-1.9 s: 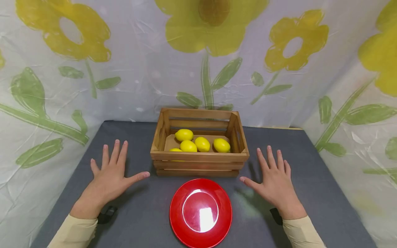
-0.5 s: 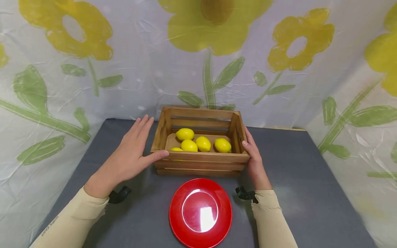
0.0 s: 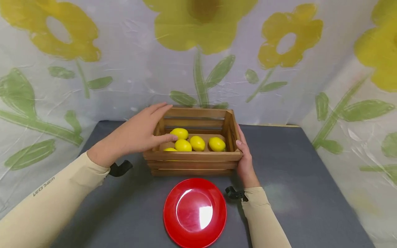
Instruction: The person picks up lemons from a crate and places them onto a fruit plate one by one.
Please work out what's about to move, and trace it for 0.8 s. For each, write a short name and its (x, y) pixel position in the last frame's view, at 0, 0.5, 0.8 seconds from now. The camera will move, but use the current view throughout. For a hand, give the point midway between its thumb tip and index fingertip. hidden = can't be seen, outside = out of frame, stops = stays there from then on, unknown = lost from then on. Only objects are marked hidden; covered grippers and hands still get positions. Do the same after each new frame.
left hand: (171, 122) (195, 120) (210, 125)

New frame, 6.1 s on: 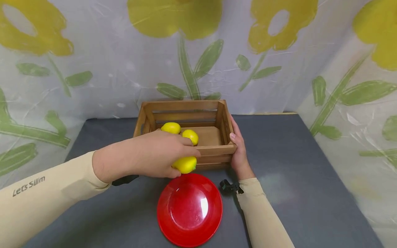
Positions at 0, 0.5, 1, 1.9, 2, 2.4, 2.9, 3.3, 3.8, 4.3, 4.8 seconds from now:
yellow lemon: (185, 163) (184, 188) (181, 196) (182, 195) (181, 194) (182, 193) (182, 193) (182, 193) (181, 190) stops
left hand: (185, 167) (181, 191) (178, 199) (179, 199) (178, 198) (178, 196) (180, 197) (181, 197) (184, 189) (190, 155) (187, 129)

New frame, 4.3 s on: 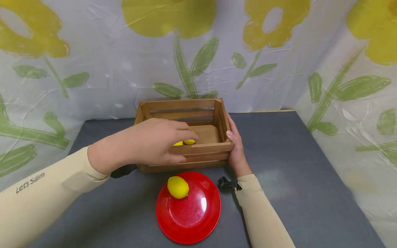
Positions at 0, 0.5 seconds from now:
left hand: (187, 153) (184, 127)

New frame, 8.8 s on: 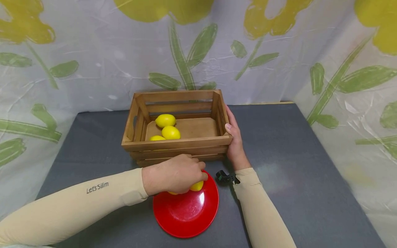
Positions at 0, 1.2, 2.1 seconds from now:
left hand: (192, 187) (197, 187) (191, 136)

